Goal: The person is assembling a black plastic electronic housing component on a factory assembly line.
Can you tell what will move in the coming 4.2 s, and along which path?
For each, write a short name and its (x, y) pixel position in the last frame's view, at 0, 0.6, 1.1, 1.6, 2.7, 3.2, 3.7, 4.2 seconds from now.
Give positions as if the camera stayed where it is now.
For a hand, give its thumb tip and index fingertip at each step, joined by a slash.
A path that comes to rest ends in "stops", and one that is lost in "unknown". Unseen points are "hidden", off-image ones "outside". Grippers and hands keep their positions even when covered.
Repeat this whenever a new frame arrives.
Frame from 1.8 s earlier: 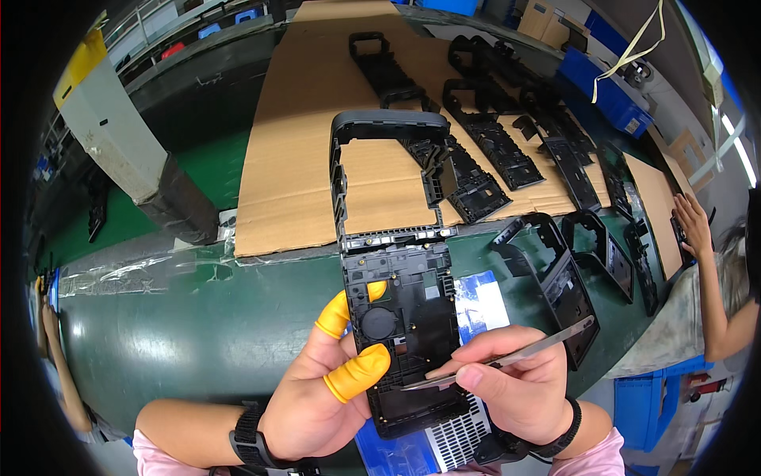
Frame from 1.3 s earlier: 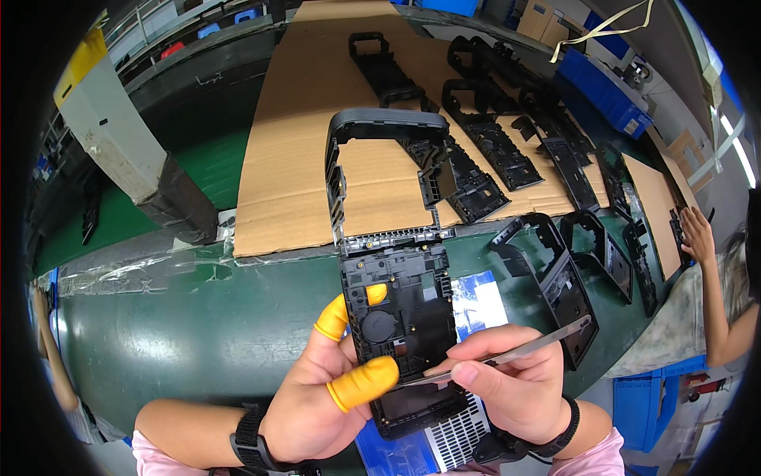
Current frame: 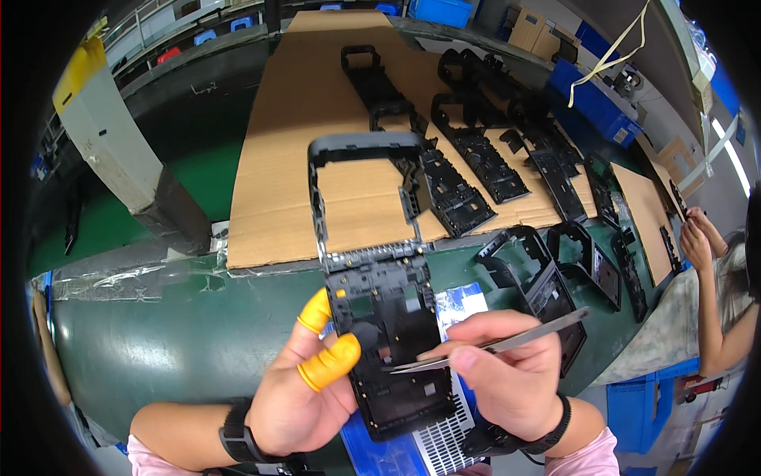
metal tweezers: (490, 347) (484, 346) (484, 360) (590, 349) outside (247, 360) (285, 343) outside
black plastic housing: (380, 297) (382, 317) (383, 334) (172, 406) (41, 196) stops
right hand: (462, 358)/(451, 325) (447, 358)/(436, 327) (447, 374)/(437, 344) (594, 344)/(583, 334) (324, 445)/(284, 419) (299, 355)/(318, 344) (311, 386)/(343, 390) outside/(314, 472)

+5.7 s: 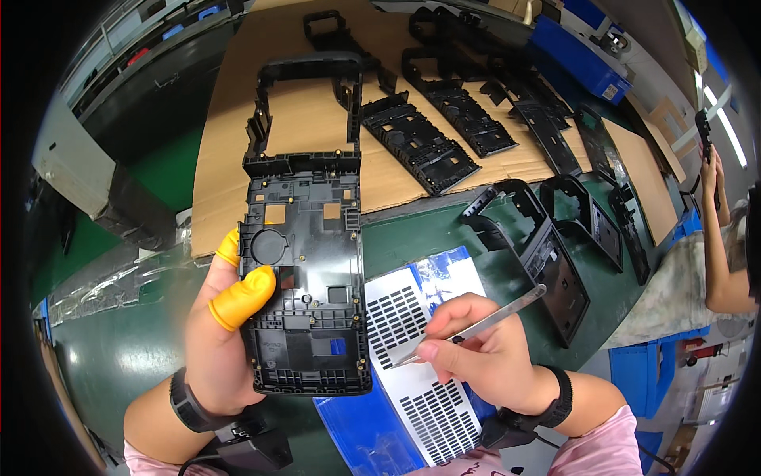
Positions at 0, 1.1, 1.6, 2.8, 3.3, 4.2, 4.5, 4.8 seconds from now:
metal tweezers: (470, 331) (479, 349) (467, 350) (462, 321) (461, 314) (475, 333) stops
black plastic housing: (304, 232) (351, 272) (346, 271) (250, 211) (290, 212) (359, 292) stops
left hand: (268, 277)/(278, 219) (332, 352)/(331, 278) (331, 352)/(329, 277) (179, 234)/(220, 184) (203, 243)/(233, 197) (328, 333)/(340, 268) (329, 335)/(338, 268) (331, 343)/(335, 272)
right hand: (424, 354)/(425, 331) (413, 374)/(414, 336) (411, 372)/(408, 334) (428, 333)/(430, 326) (422, 330)/(423, 319) (440, 347)/(442, 310) (437, 343)/(435, 309) (436, 348)/(434, 313)

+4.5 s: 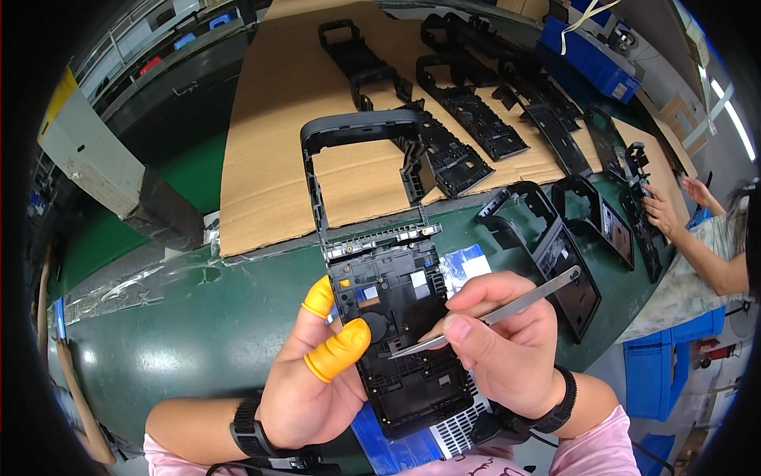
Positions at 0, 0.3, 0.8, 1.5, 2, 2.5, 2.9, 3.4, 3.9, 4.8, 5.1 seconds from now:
metal tweezers: (487, 319) (489, 321) (476, 274) (499, 284) (501, 329) (499, 330) (497, 330) (492, 322) (490, 320) (617, 289) (609, 305)
black plastic housing: (385, 286) (385, 288) (366, 288) (378, 263) (390, 290) (389, 289) (389, 290) (391, 291) (392, 290) (155, 380) (130, 210)
left hand: (360, 323)/(367, 264) (362, 330)/(365, 268) (372, 342)/(351, 264) (348, 314)/(354, 250) (362, 334)/(372, 270) (366, 334)/(371, 269) (367, 336)/(369, 271) (365, 332)/(376, 272) (386, 353)/(370, 271) (141, 388)/(145, 354) (104, 235)/(112, 230)
right hand: (457, 331)/(455, 299) (456, 335)/(455, 303) (465, 263)/(456, 263) (507, 263)/(497, 266) (466, 341)/(466, 312) unknown

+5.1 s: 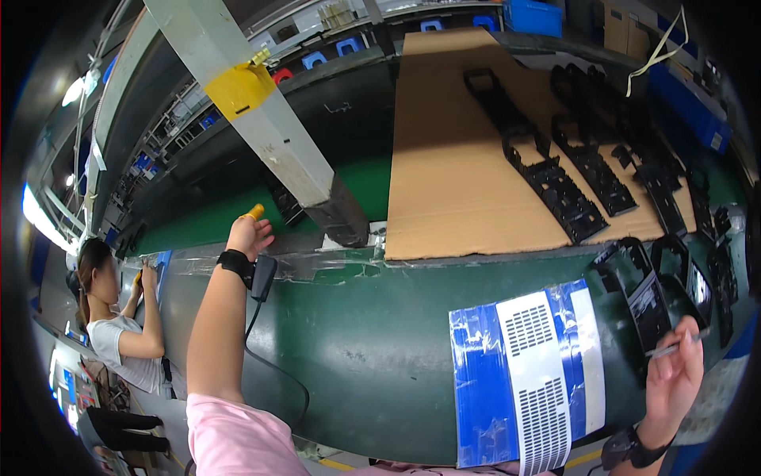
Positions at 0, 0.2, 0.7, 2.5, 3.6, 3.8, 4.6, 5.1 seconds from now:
metal tweezers: (675, 346) (683, 358) (658, 413) (582, 368) (576, 369) (577, 369) (588, 365) (580, 370)
black plastic housing: (640, 297) (640, 297) (640, 297) (484, 291) (508, 312) (508, 309) (467, 265) (464, 266)
left hand: (253, 213)/(260, 212) (281, 260)/(295, 258) (492, 343)/(498, 337) (461, 330)/(478, 280) (495, 363)/(497, 311) (492, 365)/(496, 310) (482, 345)/(443, 262) (434, 290)/(440, 258)
right hand: (691, 333)/(685, 327) (691, 347)/(686, 345) (658, 417)/(652, 399) (556, 371)/(555, 363) (553, 377)/(556, 358) (552, 376)/(553, 358) (566, 370)/(567, 354) (554, 376)/(554, 366)

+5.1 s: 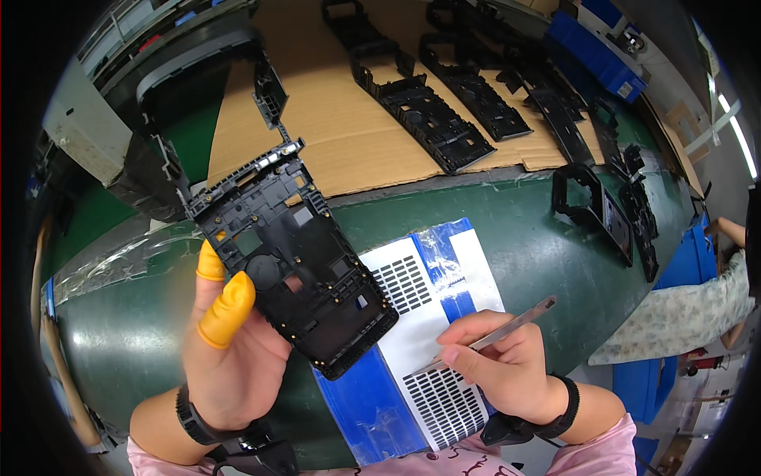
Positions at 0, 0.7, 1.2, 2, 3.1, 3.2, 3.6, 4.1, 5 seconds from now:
metal tweezers: (484, 342) (471, 338) (469, 334) (471, 331) (593, 293) (612, 302) (590, 304) (513, 270) (528, 291)
black plastic housing: (271, 226) (354, 296) (354, 293) (349, 300) (81, 196) stops
black plastic housing: (423, 113) (423, 113) (423, 113) (423, 113) (423, 113) (423, 113) (423, 113) (363, 162) (334, 224)
left hand: (228, 273)/(243, 220) (340, 350)/(341, 274) (340, 351)/(338, 275) (363, 374)/(343, 281) (75, 217)/(86, 210) (97, 221)/(101, 212) (366, 162)/(341, 185) (325, 145)/(318, 119) (314, 263)/(311, 210)
right hand: (449, 353)/(445, 341) (434, 351)/(426, 322) (435, 347)/(428, 317) (439, 344)/(430, 317) (606, 283)/(590, 273) (620, 295)/(609, 286) (578, 304)/(575, 291) (481, 279)/(475, 274) (504, 298)/(497, 278)

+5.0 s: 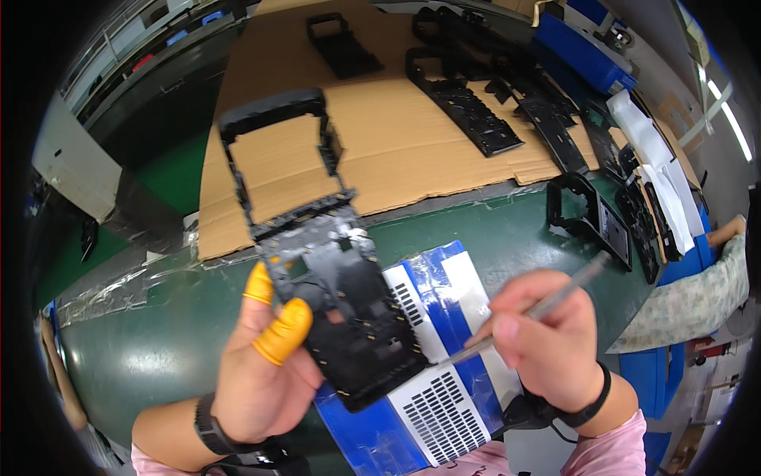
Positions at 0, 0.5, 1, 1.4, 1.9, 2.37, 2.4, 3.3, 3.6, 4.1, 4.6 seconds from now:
metal tweezers: (523, 317) (479, 363) (479, 357) (515, 291) (487, 282) (511, 329) (505, 337) (470, 338) (471, 337) (516, 302) (627, 306)
black plastic housing: (323, 262) (344, 291) (344, 287) (300, 249) (278, 237) (330, 276) (344, 281) (354, 298) (355, 299) (356, 304) (67, 297)
left hand: (306, 302)/(302, 244) (335, 352)/(330, 280) (363, 381)/(329, 280) (343, 371)/(285, 254) (219, 266)/(268, 231) (300, 317)/(320, 266) (308, 324)/(326, 272) (331, 352)/(341, 286) (336, 356)/(341, 283) (356, 380)/(344, 291) (50, 298)/(57, 284)
right hand: (499, 325)/(491, 305) (441, 372)/(434, 344) (438, 369)/(428, 343) (491, 296)/(485, 272) (458, 292)/(452, 277) (476, 341)/(466, 313) (472, 352)/(462, 321) (439, 351)/(428, 318) (435, 348)/(425, 317) (508, 298)/(501, 267) (643, 295)/(635, 283)

